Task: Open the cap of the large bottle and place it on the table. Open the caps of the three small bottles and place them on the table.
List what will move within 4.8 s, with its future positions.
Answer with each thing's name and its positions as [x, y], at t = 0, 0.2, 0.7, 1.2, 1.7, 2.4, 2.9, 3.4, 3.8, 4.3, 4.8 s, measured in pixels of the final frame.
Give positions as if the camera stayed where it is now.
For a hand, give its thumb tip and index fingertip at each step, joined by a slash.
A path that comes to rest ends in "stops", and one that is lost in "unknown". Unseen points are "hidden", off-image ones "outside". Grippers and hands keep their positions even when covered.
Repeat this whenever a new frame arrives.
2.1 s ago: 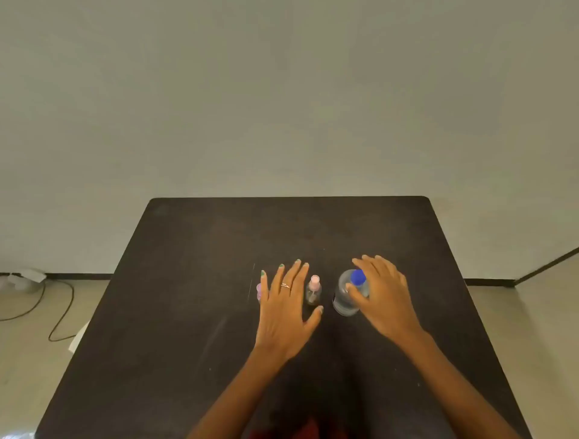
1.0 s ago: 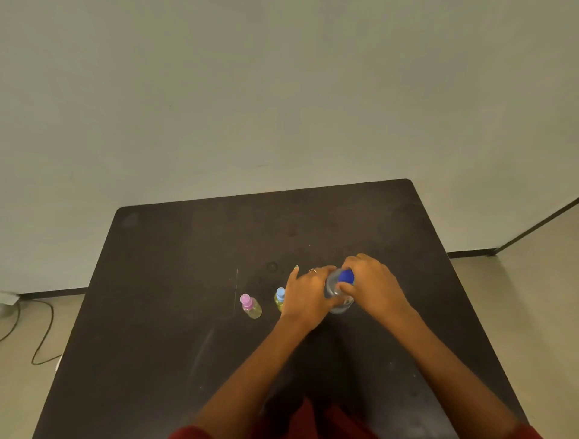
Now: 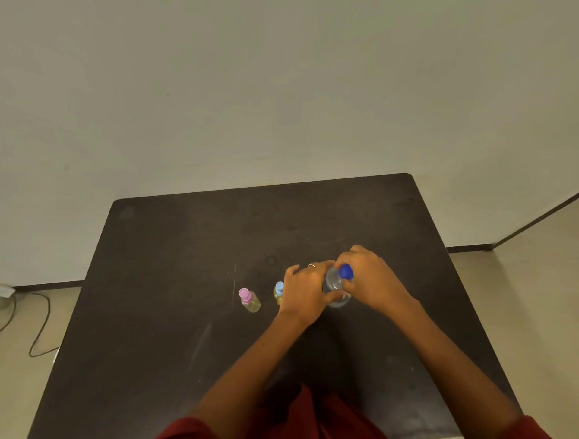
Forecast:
dark blue screw cap: [346, 272] [353, 267] [377, 278] [367, 301] [371, 306] stops
small clear bottle: [300, 293] [300, 293] [300, 293] [300, 293] [300, 293] [300, 293] [297, 292] [299, 282] [299, 268] [298, 271] [301, 276]
light pink spray cap: [300, 280] [300, 280] [300, 280] [300, 280] [300, 280] [300, 280] [298, 285] [304, 268] [315, 242] [314, 252] [316, 261]
left hand: [344, 288]/[333, 260] [346, 289]/[334, 260] [346, 289]/[330, 258] [346, 289]/[331, 258] [346, 289]/[331, 257] [301, 298]/[282, 260] [298, 298]/[280, 263] [306, 289]/[283, 252] [317, 265]/[308, 243] [314, 272]/[311, 251] [319, 278]/[312, 256]
right hand: [339, 282]/[334, 266] [347, 275]/[340, 264] [372, 282]/[377, 267] [360, 307]/[365, 295] [361, 313]/[365, 295] [368, 253]/[363, 245] [298, 280]/[297, 274] [303, 264]/[301, 262] [297, 252]/[309, 249] [296, 270]/[296, 241] [309, 267]/[299, 259]

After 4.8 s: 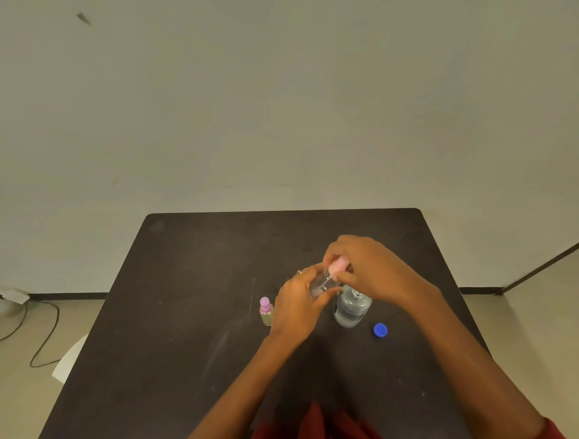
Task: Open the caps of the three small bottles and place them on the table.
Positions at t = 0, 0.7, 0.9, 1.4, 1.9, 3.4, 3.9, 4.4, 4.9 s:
small clear bottle: [321, 283] [321, 290] [322, 291] [325, 295] [331, 303] [323, 346] stops
light pink spray cap: [338, 266] [338, 272] [340, 274] [349, 276] [409, 276] [335, 357] [341, 357] [347, 359] [347, 359]
small yellow bottle: [300, 309] [300, 309] [300, 309] [300, 309] [300, 309] [300, 309] [300, 309] [297, 314] [293, 323]
left hand: [338, 286]/[331, 267] [337, 291]/[331, 273] [337, 293]/[331, 274] [342, 300]/[333, 280] [346, 310]/[339, 287] [331, 362]/[318, 329] [311, 371]/[295, 332] [302, 351]/[282, 317] [305, 333]/[291, 311]
right hand: [331, 271]/[323, 264] [326, 284]/[319, 266] [329, 279]/[325, 274] [348, 281]/[332, 277] [400, 286]/[396, 271] [333, 355]/[343, 346] [349, 351]/[350, 344] [293, 301]/[290, 283] [296, 308]/[305, 307]

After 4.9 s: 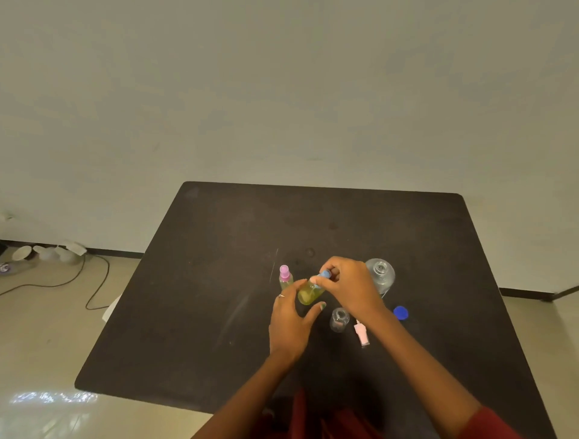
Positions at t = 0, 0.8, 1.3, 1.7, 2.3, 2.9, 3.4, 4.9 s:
small yellow bottle: [309, 292] [314, 312] [302, 311] [292, 314] [293, 316] [301, 318] [302, 319] [288, 320]
light blue spray cap: [324, 275] [328, 295] [316, 299] [306, 298] [334, 307] [332, 347] [322, 337] hidden
small pale green bottle: [287, 283] [287, 283] [287, 283] [287, 283] [287, 283] [287, 283] [287, 283] [268, 299]
purple spray cap: [284, 272] [284, 272] [284, 272] [284, 272] [284, 272] [284, 272] [284, 272] [284, 291]
left hand: [320, 303]/[308, 281] [325, 317]/[319, 300] [313, 316]/[308, 297] [301, 317]/[298, 299] [297, 326]/[296, 305] [302, 329]/[299, 307] [300, 331]/[298, 301] [277, 303]/[269, 295]
right hand: [313, 277]/[322, 278] [320, 302]/[325, 293] [309, 315]/[304, 296] [289, 305]/[294, 289] [326, 313]/[319, 299] [330, 347]/[332, 343] [318, 344]/[324, 344] [274, 285]/[285, 281]

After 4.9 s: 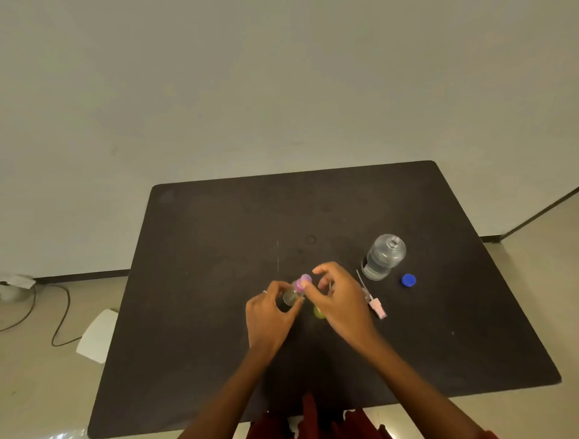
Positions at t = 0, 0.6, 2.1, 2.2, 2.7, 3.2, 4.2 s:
small pale green bottle: [291, 295] [277, 308] [275, 309] [275, 308] [280, 309] [285, 316] [286, 318]
purple spray cap: [303, 283] [295, 297] [312, 297] [320, 296] [318, 320] [307, 334] [297, 332]
left hand: [302, 297]/[291, 291] [288, 311]/[278, 302] [281, 317]/[274, 302] [280, 316]/[274, 301] [283, 317]/[278, 300] [288, 324]/[283, 307] [293, 331]/[278, 300]
right hand: [305, 281]/[313, 274] [284, 305]/[281, 290] [303, 298]/[299, 293] [310, 297]/[306, 291] [313, 320]/[318, 317] [304, 332]/[309, 334] [294, 324]/[307, 326]

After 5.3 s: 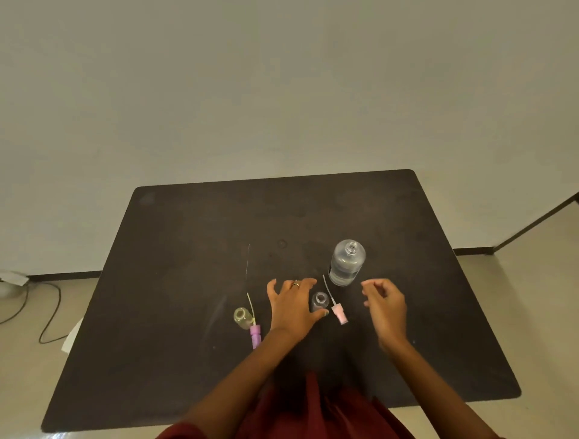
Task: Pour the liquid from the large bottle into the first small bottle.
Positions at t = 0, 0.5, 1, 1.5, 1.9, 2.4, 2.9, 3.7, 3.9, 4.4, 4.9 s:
large clear bottle: [346, 262] [346, 262] [346, 259] [349, 200] [339, 173] [332, 167] [325, 164] [325, 155] stops
small clear bottle: [319, 301] [320, 294] [311, 264] [312, 241] [309, 235] [288, 236] [273, 237] [275, 229] stops
left hand: [327, 306]/[315, 276] [326, 297]/[316, 285] [314, 265]/[304, 251] [316, 250]/[308, 226] [320, 243]/[310, 211] [306, 246]/[299, 208] [295, 246]/[288, 206] [295, 239]/[290, 199] stops
right hand: [366, 286]/[362, 286] [357, 278]/[368, 256] [328, 271]/[347, 245] [325, 223]/[350, 176] [315, 205]/[335, 137] [312, 198]/[322, 125] [306, 189]/[312, 119] [317, 176]/[309, 108] [316, 177]/[307, 107] [323, 174]/[307, 107] [324, 173]/[309, 104]

